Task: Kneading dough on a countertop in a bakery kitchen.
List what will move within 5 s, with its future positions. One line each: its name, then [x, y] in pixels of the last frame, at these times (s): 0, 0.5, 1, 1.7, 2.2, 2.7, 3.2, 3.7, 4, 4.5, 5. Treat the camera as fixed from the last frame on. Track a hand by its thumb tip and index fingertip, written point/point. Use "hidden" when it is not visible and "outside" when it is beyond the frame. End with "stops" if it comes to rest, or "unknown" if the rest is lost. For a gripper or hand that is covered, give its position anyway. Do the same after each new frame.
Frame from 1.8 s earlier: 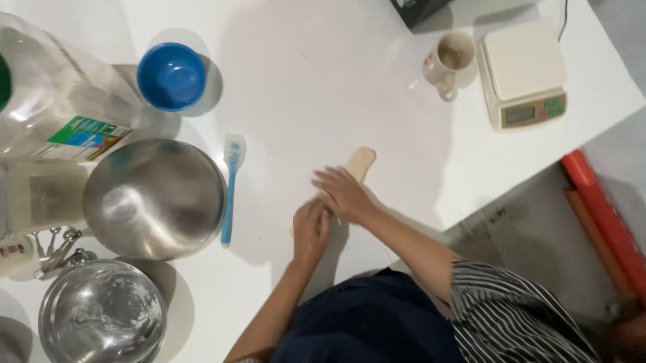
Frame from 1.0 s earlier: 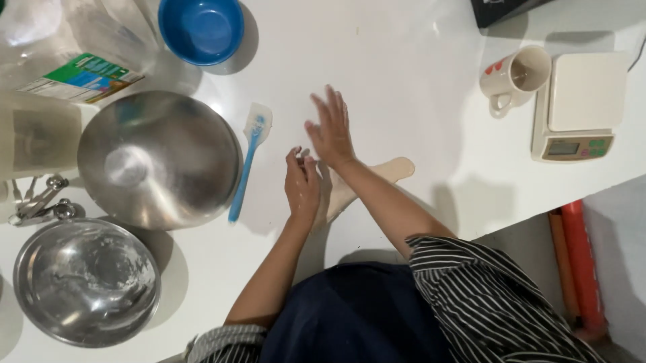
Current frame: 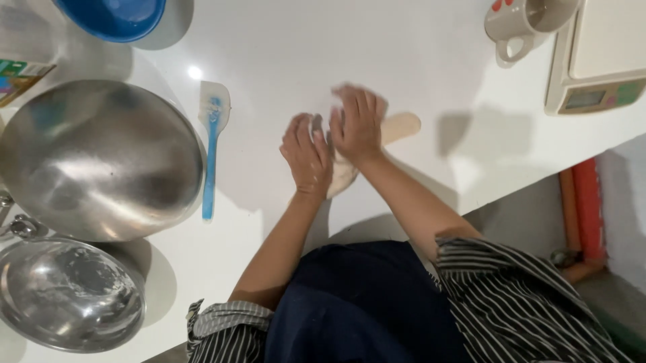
elongated piece of dough: [355, 151] [356, 164] [368, 152] [346, 178] [328, 147] [324, 149] [333, 184] [318, 153] [322, 151] [342, 200] [337, 161]
left hand: [321, 134]/[310, 116] [340, 159]/[337, 155] [354, 134]/[343, 112] [306, 164]/[284, 144] [289, 134]/[270, 113] [295, 130]/[276, 103] [303, 193]/[288, 173] [290, 183]/[276, 168] [297, 178]/[278, 161] [334, 161]/[318, 136] [336, 187]/[321, 160]
right hand: [335, 110]/[336, 91] [362, 137]/[361, 131] [388, 106]/[394, 102] [318, 173]/[320, 147] [289, 81]/[292, 44] [334, 147]/[330, 115] [301, 189]/[296, 177] [266, 129]/[265, 109] [279, 95]/[287, 56] [346, 191]/[344, 185] [314, 96]/[318, 65]

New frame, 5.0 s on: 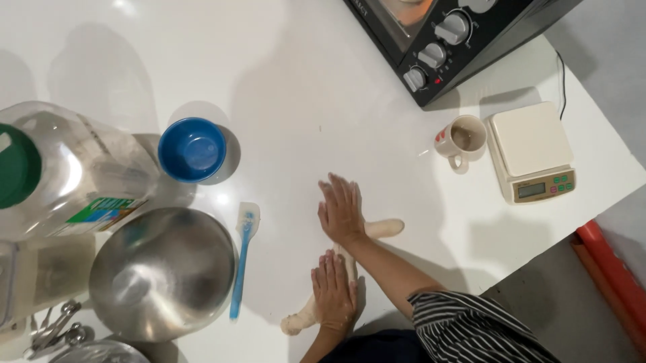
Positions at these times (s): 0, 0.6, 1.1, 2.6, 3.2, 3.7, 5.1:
elongated piece of dough: [346, 258] [349, 283] [356, 287] [356, 277] [347, 252] [363, 284] [353, 303]
left hand: [350, 283]/[333, 259] [332, 249]/[306, 229] [391, 286]/[381, 255] [308, 276]/[286, 257] [311, 275]/[298, 254] [322, 303]/[317, 290] [331, 277]/[320, 261]
right hand: [321, 208]/[322, 186] [365, 291]/[367, 260] [385, 239]/[388, 216] [317, 276]/[316, 244] [314, 266]/[306, 245] [323, 303]/[317, 289] [356, 278]/[351, 258]

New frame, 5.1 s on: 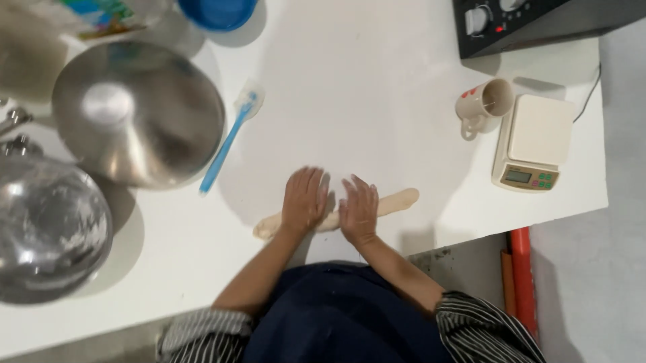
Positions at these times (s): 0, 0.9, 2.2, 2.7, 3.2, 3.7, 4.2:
elongated piece of dough: [334, 219] [338, 170] [327, 156] [337, 178] [346, 193] [355, 180] [351, 180]
left hand: [324, 188]/[320, 170] [334, 176]/[320, 146] [336, 173]/[318, 141] [322, 136]/[302, 113] [309, 206]/[289, 177] [303, 189]/[286, 162] [304, 129]/[289, 99]
right hand: [344, 199]/[347, 180] [368, 124]/[379, 100] [337, 89]/[359, 62] [345, 210]/[359, 179] [373, 175]/[387, 153] [404, 101]/[433, 82] [377, 210]/[385, 182]

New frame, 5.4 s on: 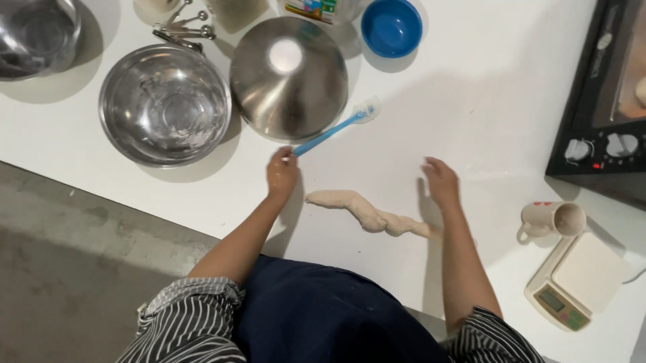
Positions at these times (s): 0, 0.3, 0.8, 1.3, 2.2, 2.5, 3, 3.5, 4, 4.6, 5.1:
elongated piece of dough: [376, 220] [376, 220] [376, 220] [376, 220] [376, 220] [376, 220] [376, 220] [376, 220] [378, 222] [394, 210] [383, 203]
blue-handled silicone spatula: [333, 130] [332, 139] [387, 129] [397, 116] stops
large brushed steel bowl: [289, 79] [289, 79] [289, 79] [283, 78] [235, 75] [229, 107] [240, 85] [268, 82] stops
steel bowl with flour residue: [165, 105] [158, 117] [123, 93] stops
left hand: [292, 156]/[291, 149] [238, 150]/[230, 145] [208, 138]/[205, 134] [219, 86]/[220, 92] [194, 97]/[211, 87] [185, 109]/[202, 98] [182, 113]/[200, 101] [207, 93]/[209, 102] [344, 193]/[349, 173] [360, 188]/[357, 172] [339, 193]/[337, 172]
right hand: [426, 167]/[427, 160] [340, 141]/[339, 131] [381, 127]/[384, 123] [346, 82]/[345, 84] [294, 92]/[277, 63] [295, 160]/[278, 145] [314, 110]/[302, 85] [332, 95]/[323, 81] [454, 207]/[453, 205] [515, 270]/[518, 264] [453, 201]/[461, 208]

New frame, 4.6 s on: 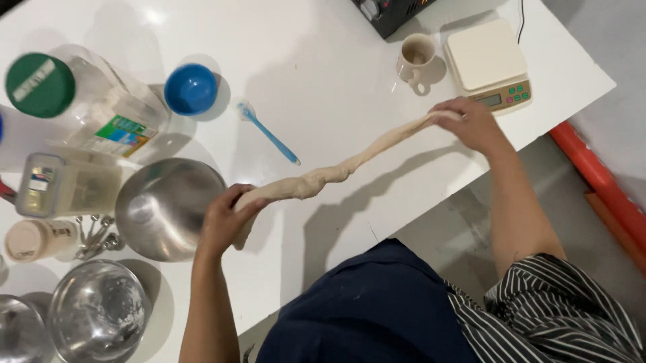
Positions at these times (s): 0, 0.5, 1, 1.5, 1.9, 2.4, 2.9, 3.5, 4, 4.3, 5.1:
elongated piece of dough: [333, 174] [335, 174] [336, 163] [332, 203] [328, 195] [339, 214] [336, 200] [332, 185] [339, 178] [327, 187] [335, 176]
blue-handled silicone spatula: [268, 133] [268, 133] [268, 133] [268, 133] [268, 133] [268, 133] [268, 133] [253, 120] [249, 111] stops
left hand: [263, 201]/[257, 192] [286, 207]/[276, 195] [322, 177]/[310, 154] [318, 179]/[314, 177] [301, 159]/[297, 148] [334, 198]/[330, 196] unknown
right hand: [434, 124]/[433, 117] [355, 126]/[368, 123] [330, 135]/[329, 131] [322, 171]/[324, 169] [298, 136]/[300, 124] [333, 182]/[337, 189] [328, 188]/[329, 178] [333, 143]/[331, 133] [353, 151]/[359, 141] [319, 141]/[332, 150] [325, 93]/[329, 75]

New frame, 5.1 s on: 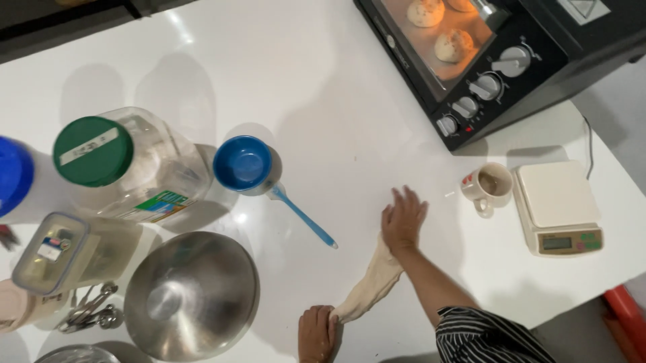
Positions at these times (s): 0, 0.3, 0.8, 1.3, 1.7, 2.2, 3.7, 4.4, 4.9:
elongated piece of dough: [376, 280] [377, 285] [357, 307] [373, 267] [379, 257] [363, 272] [338, 285] [365, 256] [354, 277]
left hand: [333, 316]/[330, 308] [337, 318]/[334, 312] [334, 316]/[331, 310] [333, 314]/[330, 305] [335, 308]/[334, 302] [337, 301]/[335, 296] [332, 323]/[320, 296] [341, 325]/[341, 309] [343, 328]/[343, 311]
right hand: [388, 209]/[394, 192] [385, 206]/[406, 190] [354, 265]/[356, 246] [375, 198]/[385, 180] [418, 162]/[425, 153] [347, 296]/[349, 273] [338, 279]/[340, 263] [387, 180]/[404, 167] [362, 266]/[363, 254]

